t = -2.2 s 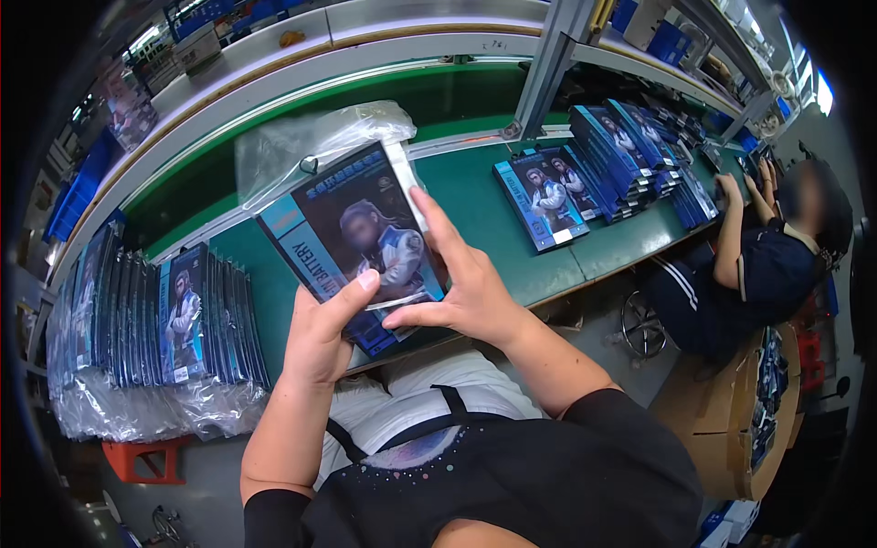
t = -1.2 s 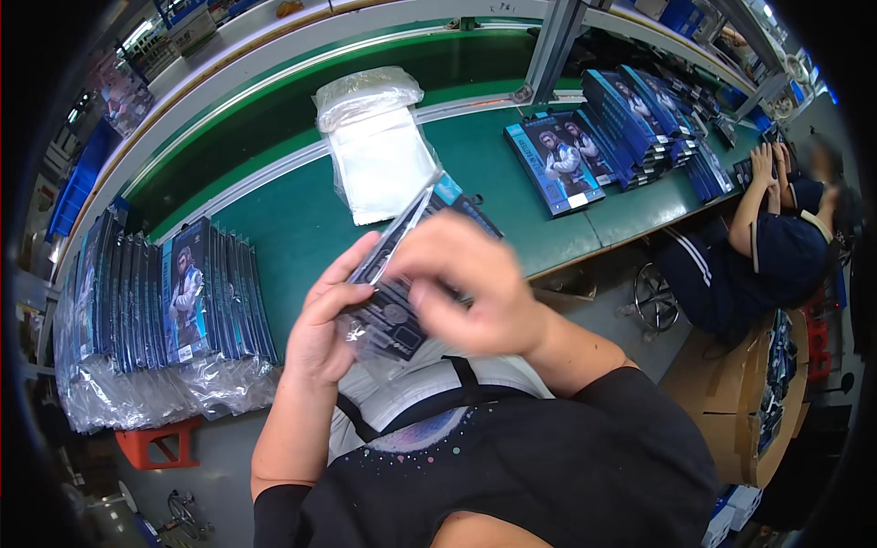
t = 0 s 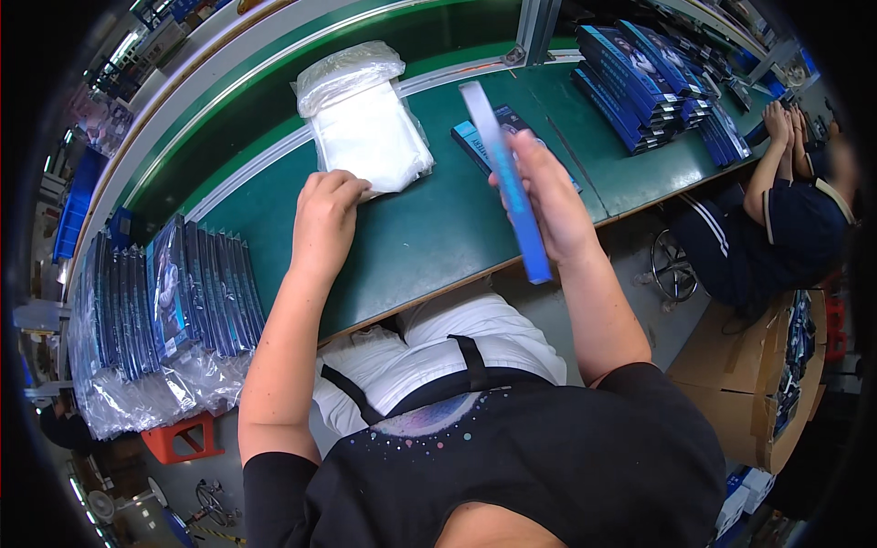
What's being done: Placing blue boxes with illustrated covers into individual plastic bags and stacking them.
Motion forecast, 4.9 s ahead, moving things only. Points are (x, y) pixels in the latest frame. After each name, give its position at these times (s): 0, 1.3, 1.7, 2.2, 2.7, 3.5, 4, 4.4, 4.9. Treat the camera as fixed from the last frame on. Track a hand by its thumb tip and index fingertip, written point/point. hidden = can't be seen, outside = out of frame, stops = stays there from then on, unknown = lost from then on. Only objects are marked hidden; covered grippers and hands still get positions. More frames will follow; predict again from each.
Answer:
blue illustrated box: (507, 185) (396, 231) (350, 259) (479, 147) (376, 227) (160, 287) stops
blue illustrated box: (480, 142) (480, 142) (480, 142) (480, 142) (480, 142) (499, 163) (506, 198) (389, 238) (407, 237)
clear plastic bag: (367, 140) (359, 164) (332, 221) (465, 183) (366, 246) (161, 297) stops
left hand: (358, 198)/(366, 183) (335, 219)/(340, 200) (290, 197)/(315, 187) (349, 264)/(423, 253) (343, 292)/(353, 236) (284, 256)/(283, 224) (347, 195)/(348, 185) (337, 193)/(342, 178) (325, 201)/(331, 191)
right hand: (514, 145)/(503, 141) (402, 198)/(413, 192) (391, 307)/(367, 209) (515, 167)/(504, 172) (404, 223)/(393, 193) (479, 170)/(521, 131) (510, 167)/(467, 182) (393, 199)/(366, 185) (407, 203)/(398, 172)

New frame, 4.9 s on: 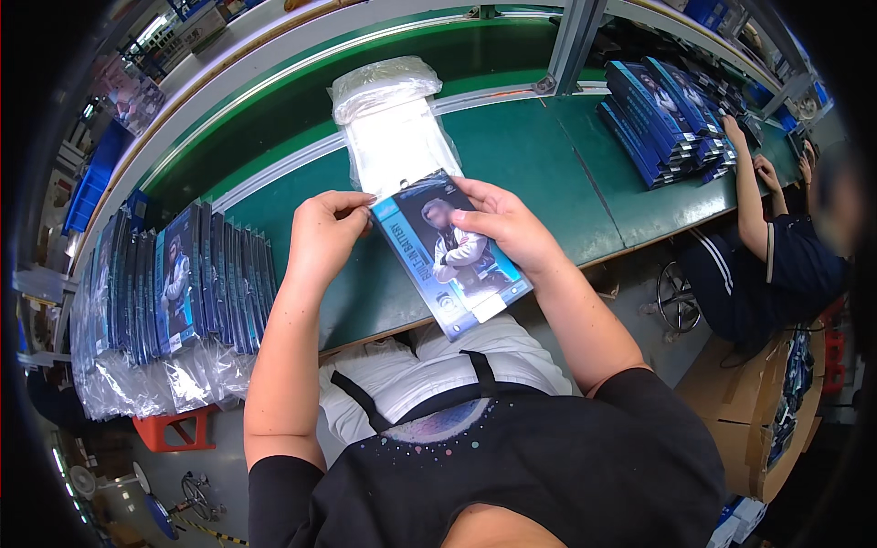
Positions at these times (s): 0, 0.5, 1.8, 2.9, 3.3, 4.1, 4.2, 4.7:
blue illustrated box: (449, 252) (440, 244) (431, 218) (362, 258) (179, 265) (171, 285) stops
blue illustrated box: (684, 96) (684, 96) (684, 96) (684, 96) (684, 96) (685, 101) (682, 100) (634, 101)
blue illustrated box: (648, 100) (648, 100) (648, 100) (648, 100) (648, 100) (647, 106) (645, 106) (587, 113)
stack of blue boxes: (665, 126) (665, 126) (665, 126) (665, 126) (665, 126) (662, 134) (658, 133) (612, 141)
clear plastic bag: (400, 153) (407, 173) (430, 242) (353, 273) (177, 273) (171, 295) stops
left hand: (366, 210)/(371, 201) (378, 223)/(361, 198) (399, 244)/(400, 204) (315, 324)/(312, 251) (202, 295)/(184, 256) (444, 246)/(436, 214) (444, 246)/(437, 213) (420, 250)/(411, 222)
right hand: (450, 221)/(439, 190) (455, 214)/(466, 218) (488, 290)/(453, 243) (504, 195)/(490, 195) (711, 167)/(706, 162) (730, 137)/(724, 139) (728, 137)/(723, 138) (703, 140)/(696, 137)

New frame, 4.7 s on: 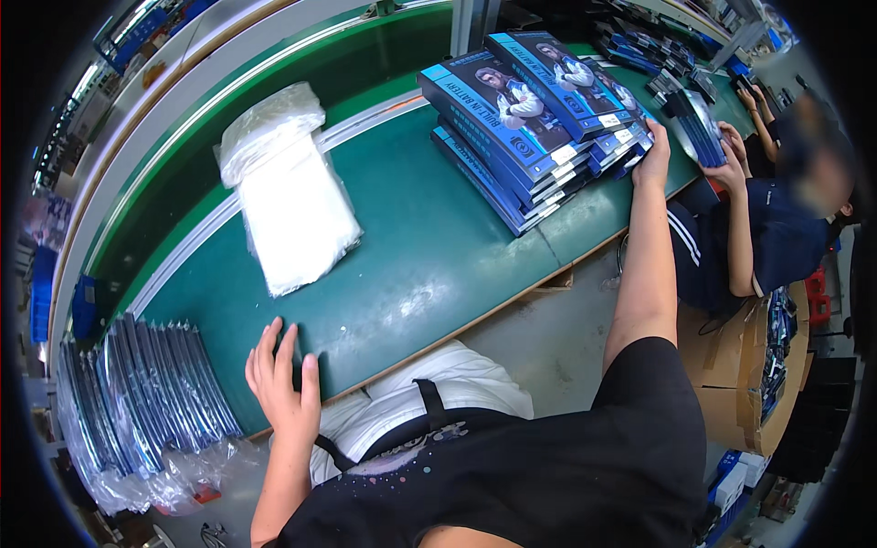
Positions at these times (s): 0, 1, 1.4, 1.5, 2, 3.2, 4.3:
blue illustrated box: (559, 82) (523, 76) (563, 62) (454, 195) (337, 380) (243, 439) (107, 428)
blue illustrated box: (500, 110) (432, 156) (432, 156) (432, 156) (432, 156) (432, 156) (424, 155)
stack of blue boxes: (534, 140) (523, 165) stops
clear plastic bag: (297, 216) (297, 216) (288, 225) (288, 224) (285, 221) (237, 338) (111, 428)
left hand: (307, 358)/(291, 329) (244, 333)/(246, 308) (244, 337)/(241, 324) (247, 334)/(245, 327) (244, 340)/(246, 327) (189, 460)/(199, 433) (128, 470)/(106, 457)
right hand: (652, 120)/(643, 117) (490, 109)/(577, 71) (586, 73)/(570, 54) (467, 268)/(437, 163) (293, 388)/(279, 347) (299, 523)/(250, 432) (360, 207)/(443, 120)

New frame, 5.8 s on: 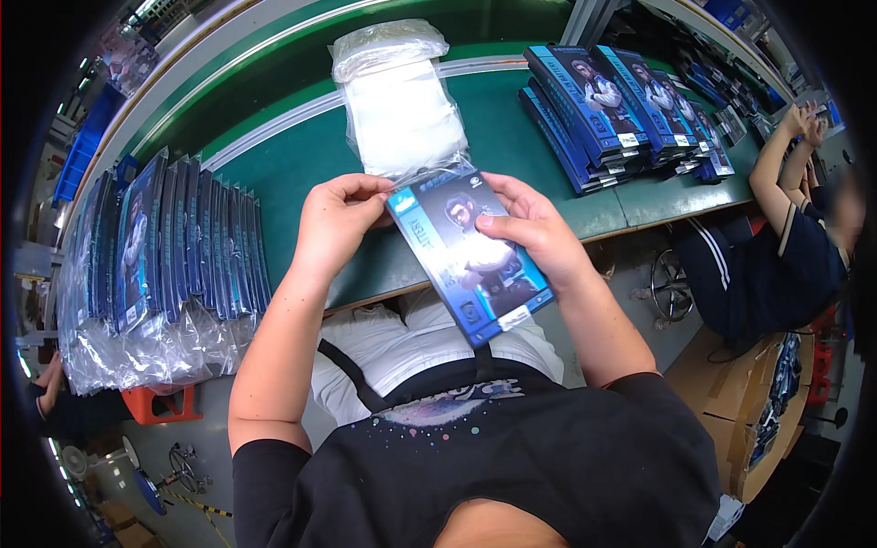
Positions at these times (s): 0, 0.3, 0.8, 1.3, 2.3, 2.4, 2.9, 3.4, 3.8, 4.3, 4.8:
blue illustrated box: (470, 252) (462, 248) (425, 275) (395, 212) (410, 210) (382, 203) (178, 220) (131, 224) (134, 240) stops
blue illustrated box: (648, 97) (648, 97) (648, 97) (648, 97) (648, 97) (648, 97) (648, 97) (638, 93) (625, 83) (470, 244) (452, 222)
clear plastic bag: (407, 130) (409, 131) (383, 198) (379, 181) (399, 228) (371, 220) (178, 237) (130, 234) (134, 251) stops
clear plastic bag: hidden hidden hidden hidden (404, 119) (404, 119) (404, 119) (404, 119) (404, 119) (394, 107) (390, 107)
left hand: (387, 193)/(394, 188) (386, 211)/(400, 191) (386, 222)/(400, 213) (398, 262)/(410, 223) (353, 279)/(360, 276) (334, 298)/(334, 284) (182, 347)/(167, 322) (141, 258)/(108, 247) (353, 203)/(368, 176) (377, 173)/(388, 155) (354, 153)/(358, 148)
right hand: (478, 224)/(468, 182) (471, 218)/(476, 176) (433, 266)/(441, 259) (438, 313)/(456, 167) (404, 382)/(363, 392) (423, 320)/(389, 309) (556, 103)/(536, 90) (625, 99)/(663, 80) (672, 70)/(602, 53) (487, 208)/(450, 176) (450, 178)/(425, 157)

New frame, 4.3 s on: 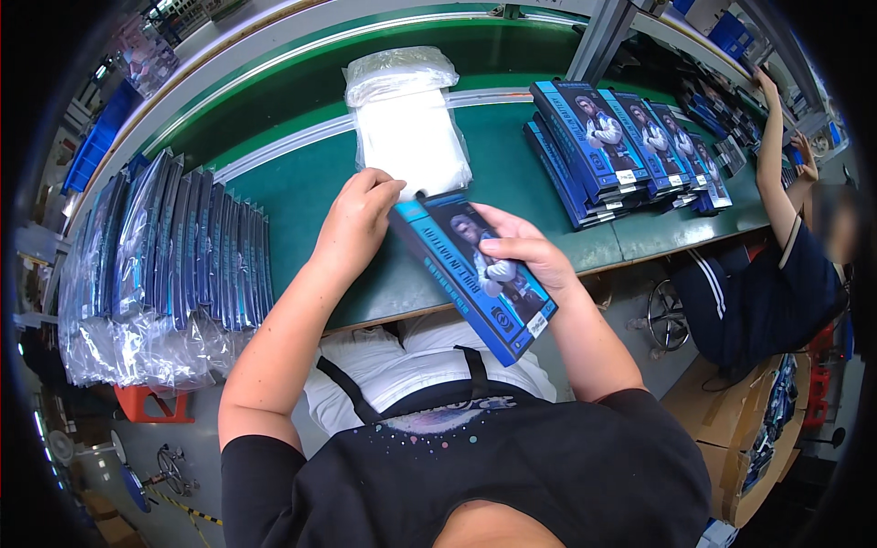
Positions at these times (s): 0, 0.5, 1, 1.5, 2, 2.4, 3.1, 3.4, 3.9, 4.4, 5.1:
blue illustrated box: (473, 274) (457, 253) (457, 246) (389, 268) (437, 352) (372, 255) (135, 240) stops
blue illustrated box: (591, 134) (591, 134) (591, 134) (591, 134) (591, 134) (591, 134) (591, 134) (562, 128) (539, 212) (452, 241) (443, 225)
clear plastic bag: (410, 142) (406, 141) (414, 158) (352, 226) (427, 335) (357, 273) (133, 251) stops
left hand: (391, 203)/(402, 187) (371, 183)/(374, 179) (385, 219)/(397, 204) (329, 223)/(352, 213) (378, 306)/(427, 331) (294, 323)/(308, 251) (177, 230)/(150, 187) (390, 223)/(404, 206) (404, 191)/(410, 180) (384, 184)/(390, 172) (382, 206)/(386, 174)
right hand: (489, 243)/(457, 210) (458, 214)/(436, 193) (459, 215)/(465, 198) (408, 354)/(410, 251) (444, 327)/(428, 315) (455, 225)/(453, 189) (574, 107)/(608, 93) (546, 157)/(578, 114) (545, 167)/(498, 188) (457, 198)/(430, 184) (451, 191)/(460, 195)

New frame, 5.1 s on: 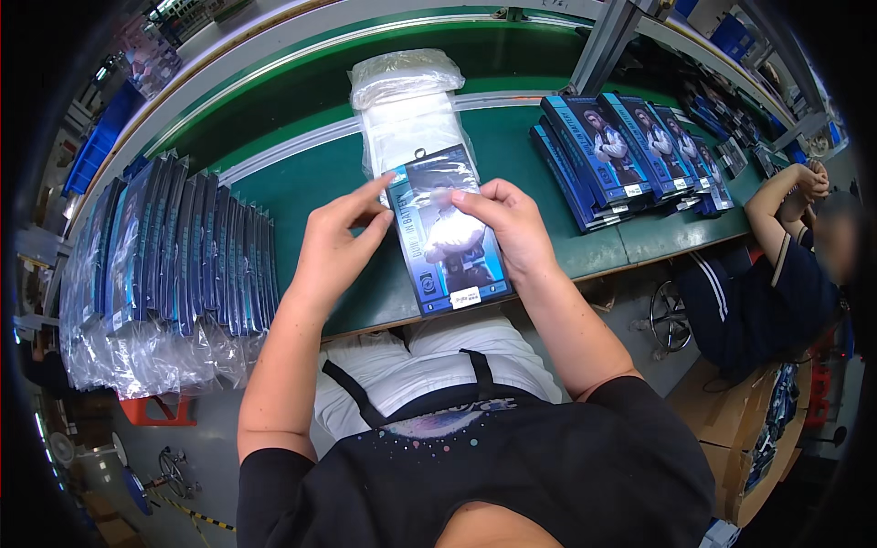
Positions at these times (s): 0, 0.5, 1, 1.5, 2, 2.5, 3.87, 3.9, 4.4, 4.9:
blue illustrated box: (447, 230) (377, 241) (434, 254) (107, 289) (89, 298) (110, 261) hidden hidden hidden hidden
stack of bagged blue boxes: (164, 274) (164, 274) (164, 274) (164, 274) (164, 274) (162, 312) (97, 342) (103, 328) stops
clear plastic bag: (422, 164) (354, 205) (435, 255) (111, 296) (90, 310) (111, 273) hidden hidden hidden hidden
left hand: (384, 211)/(387, 178) (335, 189)/(361, 181) (366, 271)/(416, 283) (110, 322)/(83, 294) (284, 323)/(265, 279) (275, 298)/(244, 272) (181, 298)/(173, 278) (185, 296)/(177, 276) (364, 234)/(378, 213) (367, 237)/(378, 219)
right hand: (455, 196)/(465, 200) (422, 313)/(420, 200) (398, 340)/(368, 325) (394, 335)/(371, 283) (428, 295)/(419, 257) (438, 307)/(429, 281) (528, 219)/(518, 198) (547, 197)/(539, 176) (546, 139)/(583, 116) (541, 185)/(567, 135)

